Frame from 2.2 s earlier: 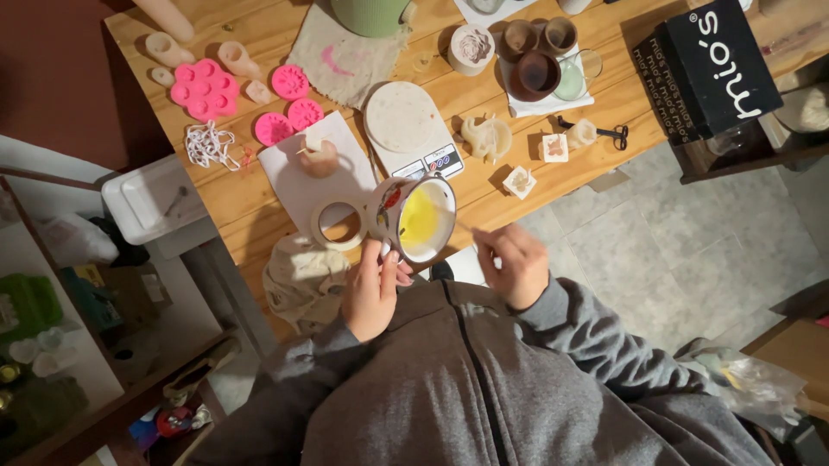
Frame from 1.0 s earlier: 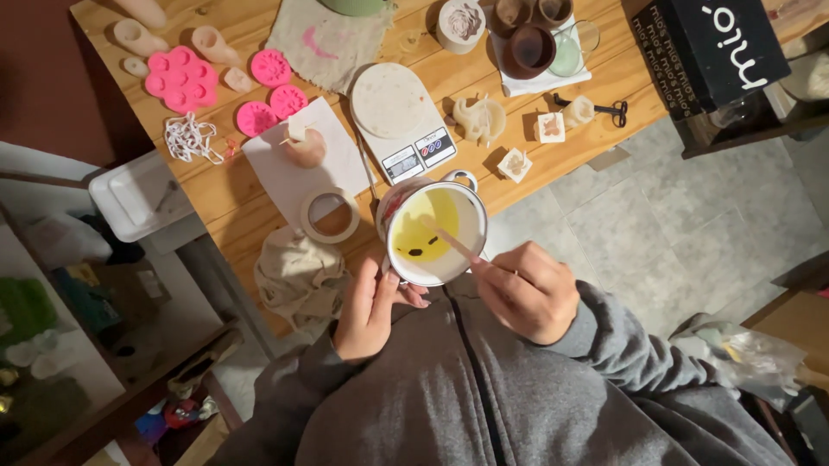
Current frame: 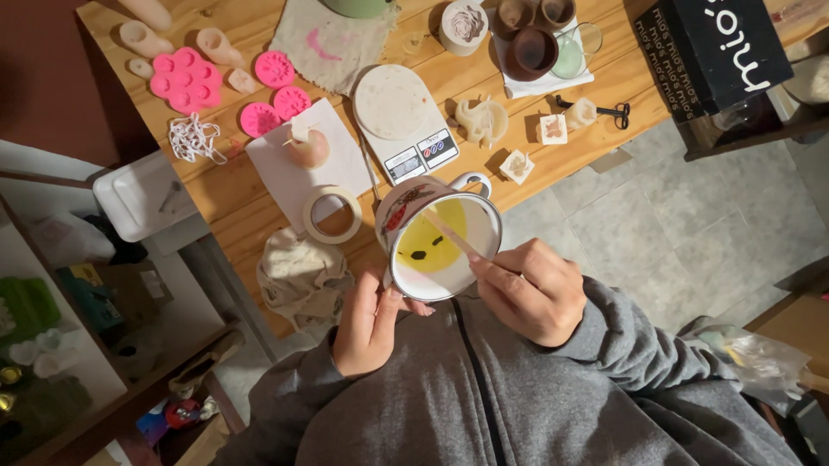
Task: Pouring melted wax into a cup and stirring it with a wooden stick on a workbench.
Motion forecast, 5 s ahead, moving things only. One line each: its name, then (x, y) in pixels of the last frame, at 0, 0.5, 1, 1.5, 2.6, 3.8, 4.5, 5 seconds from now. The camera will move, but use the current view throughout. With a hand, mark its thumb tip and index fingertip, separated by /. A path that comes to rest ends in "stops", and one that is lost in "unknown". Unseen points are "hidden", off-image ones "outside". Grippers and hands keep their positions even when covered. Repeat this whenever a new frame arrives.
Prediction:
white enamel mug: (439, 241) (441, 244) (442, 242) (433, 228) (430, 219) (439, 209) stops
wooden stirring stick: (452, 234) (455, 231) (450, 227) (466, 226) (445, 237) (470, 204) (462, 201) (456, 198)
left hand: (391, 288)/(408, 280) (395, 287)/(411, 278) (395, 286)/(410, 285) (397, 270)/(408, 264) (399, 249)/(407, 252) (416, 234)/(423, 233) (409, 229)/(414, 233) (413, 224)/(417, 226)
right hand: (479, 266)/(477, 265) (473, 248)/(480, 255) (470, 246)/(475, 253) (484, 233)/(484, 235) (457, 238)/(459, 238) (490, 202)/(493, 184) (502, 182)/(502, 165) (466, 200)/(473, 194)

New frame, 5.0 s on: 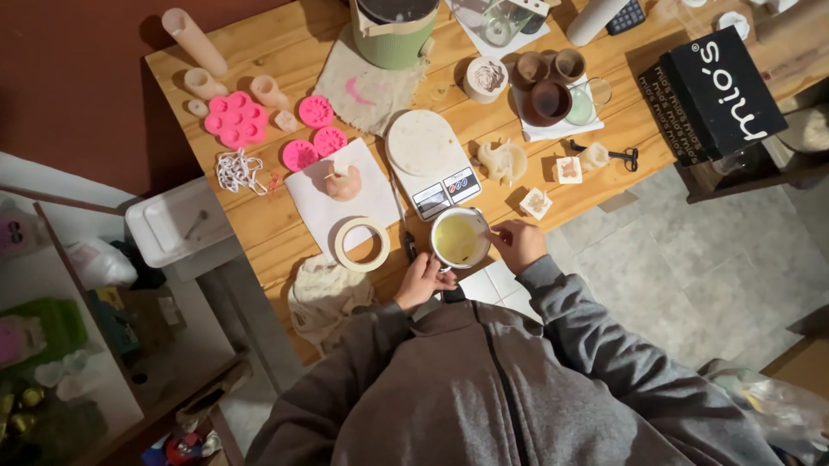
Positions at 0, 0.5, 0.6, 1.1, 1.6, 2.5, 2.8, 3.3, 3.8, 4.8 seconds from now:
white enamel mug: (459, 238) (454, 245) (456, 248) (481, 258) (485, 261) stops
wooden stirring stick: (479, 234) (466, 247) (470, 248) (493, 270) (501, 277) (511, 284) (512, 271) (512, 284) (515, 271) (514, 247)
left hand: (434, 257)/(438, 259) (431, 273)/(431, 275) (432, 277)/(432, 277) (460, 291)/(461, 293) (467, 299)/(468, 299) (467, 295)/(467, 294) stops
right hand: (489, 236)/(496, 231) (502, 238)/(510, 232) (498, 246)/(506, 235) (504, 248)/(516, 250) (507, 259)/(517, 257) (522, 290)/(522, 288) (521, 281)/(522, 278) (523, 289)/(522, 287) (527, 275)/(528, 275) (534, 246)/(535, 240)

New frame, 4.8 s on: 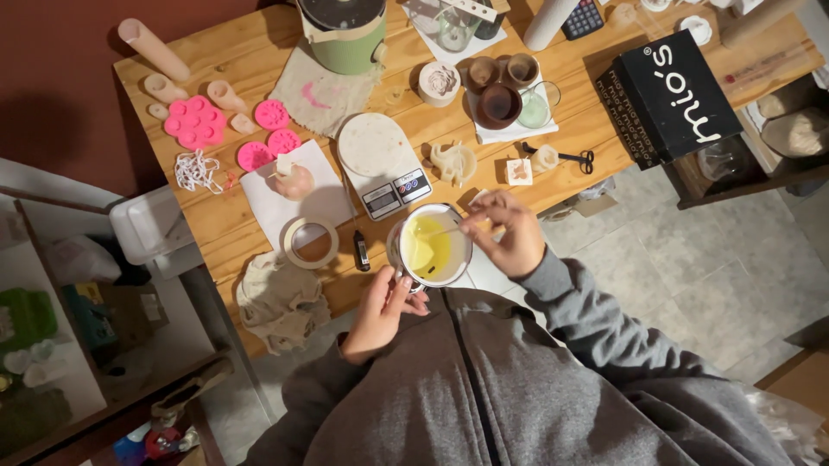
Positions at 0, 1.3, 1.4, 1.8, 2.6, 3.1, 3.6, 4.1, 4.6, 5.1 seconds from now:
white enamel mug: (430, 245) (411, 231) (412, 231) (409, 234) (400, 242) (401, 244) stops
wooden stirring stick: (444, 232) (414, 240) (413, 239) (435, 233) (435, 227) (444, 241) (436, 264) (444, 252) (441, 256) (453, 224)
left hand: (406, 279)/(411, 279) (434, 246)/(373, 216) (435, 235)/(372, 211) (434, 249)/(378, 209) (414, 276)/(380, 208) (414, 276)/(385, 209) (406, 281)/(385, 206) (408, 284)/(387, 208) stops
right hand: (463, 230)/(464, 224) (437, 225)/(440, 223) (437, 224)/(440, 221) (458, 231)/(458, 228) (470, 230)/(463, 235) (475, 244)/(470, 247) (473, 262)/(469, 266) (479, 257)/(475, 258) (478, 251)/(474, 255) (490, 229)/(483, 232)

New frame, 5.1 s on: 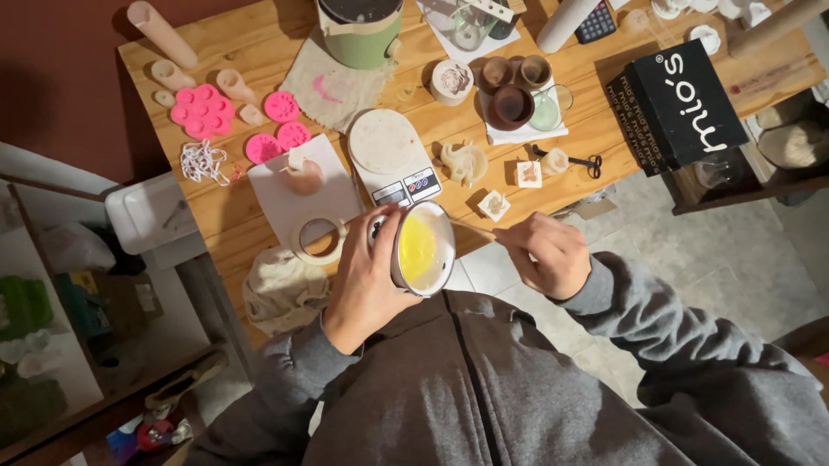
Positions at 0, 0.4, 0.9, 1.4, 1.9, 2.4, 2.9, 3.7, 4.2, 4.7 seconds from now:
wooden stirring stick: (468, 227) (466, 237) (460, 238) (455, 259) (457, 257) (453, 242) (454, 252) (450, 259) (452, 242) (442, 280)
left hand: (423, 282)/(403, 209) (425, 274)/(399, 208) (412, 281)/(400, 208) (408, 293)/(400, 209) (410, 297)/(400, 211) stops
right hand: (505, 233)/(498, 236) (500, 249)/(502, 252) (497, 247)/(494, 248) (488, 256)/(485, 257) (483, 259)/(480, 257) (488, 246)/(483, 242) (487, 255)/(483, 255) (486, 258)/(475, 257) (485, 244)/(481, 248) (476, 277)/(467, 276)

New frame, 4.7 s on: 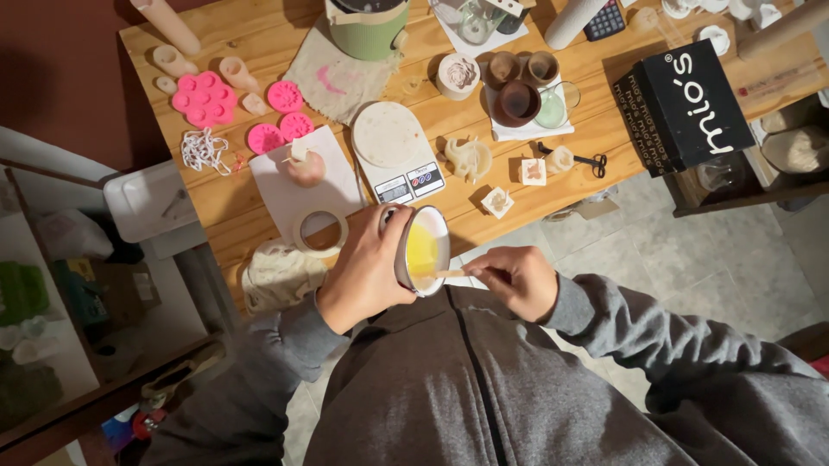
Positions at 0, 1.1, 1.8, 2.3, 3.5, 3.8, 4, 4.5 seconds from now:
white enamel mug: (418, 250) (414, 238) (402, 231) (409, 229) (406, 232) (406, 230) (406, 230) (417, 238)
wooden stirring stick: (443, 273) (439, 250) (469, 248) (438, 231) (472, 226) (476, 230) (475, 238) (442, 227)
left hand: (410, 293)/(413, 212) (418, 282)/(388, 204) (416, 271)/(373, 201) (423, 263)/(377, 201) (420, 263)/(378, 198) (420, 263)/(379, 197) (419, 262)/(379, 196) (426, 269)/(401, 200)
right hand: (477, 270)/(468, 270) (484, 266)/(462, 250) (514, 262)/(504, 256) (484, 237)/(486, 240) (505, 208)/(503, 212) (510, 218)/(510, 219) (512, 227)/(511, 228) (469, 231)/(461, 231)

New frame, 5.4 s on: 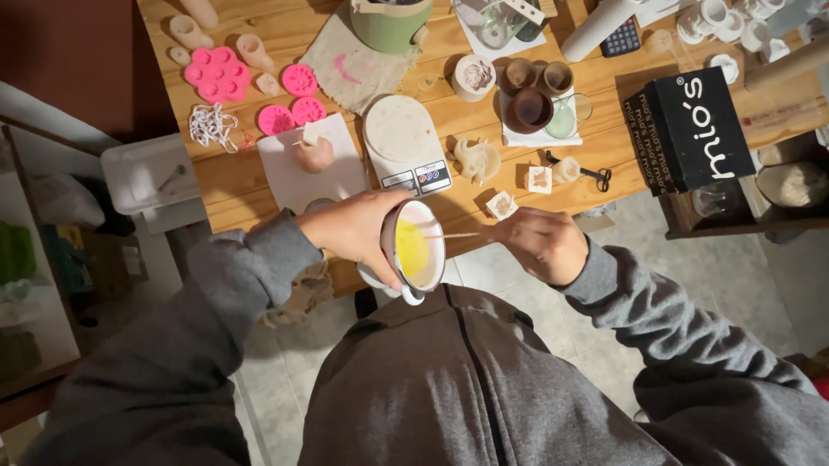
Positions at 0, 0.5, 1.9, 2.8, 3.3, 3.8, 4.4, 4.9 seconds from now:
white enamel mug: (408, 247) (403, 251) (406, 255) (405, 265) (404, 269) (401, 273) (399, 269) (396, 259)
wooden stirring stick: (453, 236) (441, 232) (437, 260) (438, 244) (434, 242) (430, 243) (435, 248) (445, 252)
left hand: (396, 291)/(413, 213) (384, 292)/(411, 223) (385, 292)/(419, 225) (380, 300)/(414, 248) (378, 302)/(413, 257) (374, 302)/(406, 265) (372, 295)/(406, 260) (370, 295)/(412, 241)
right hand: (496, 231)/(487, 236) (489, 240)/(482, 244) (479, 264)/(464, 258) (483, 250)/(470, 249) (483, 248)/(464, 250) (480, 251)/(468, 255) (483, 255)/(481, 261) (477, 256)/(481, 261)

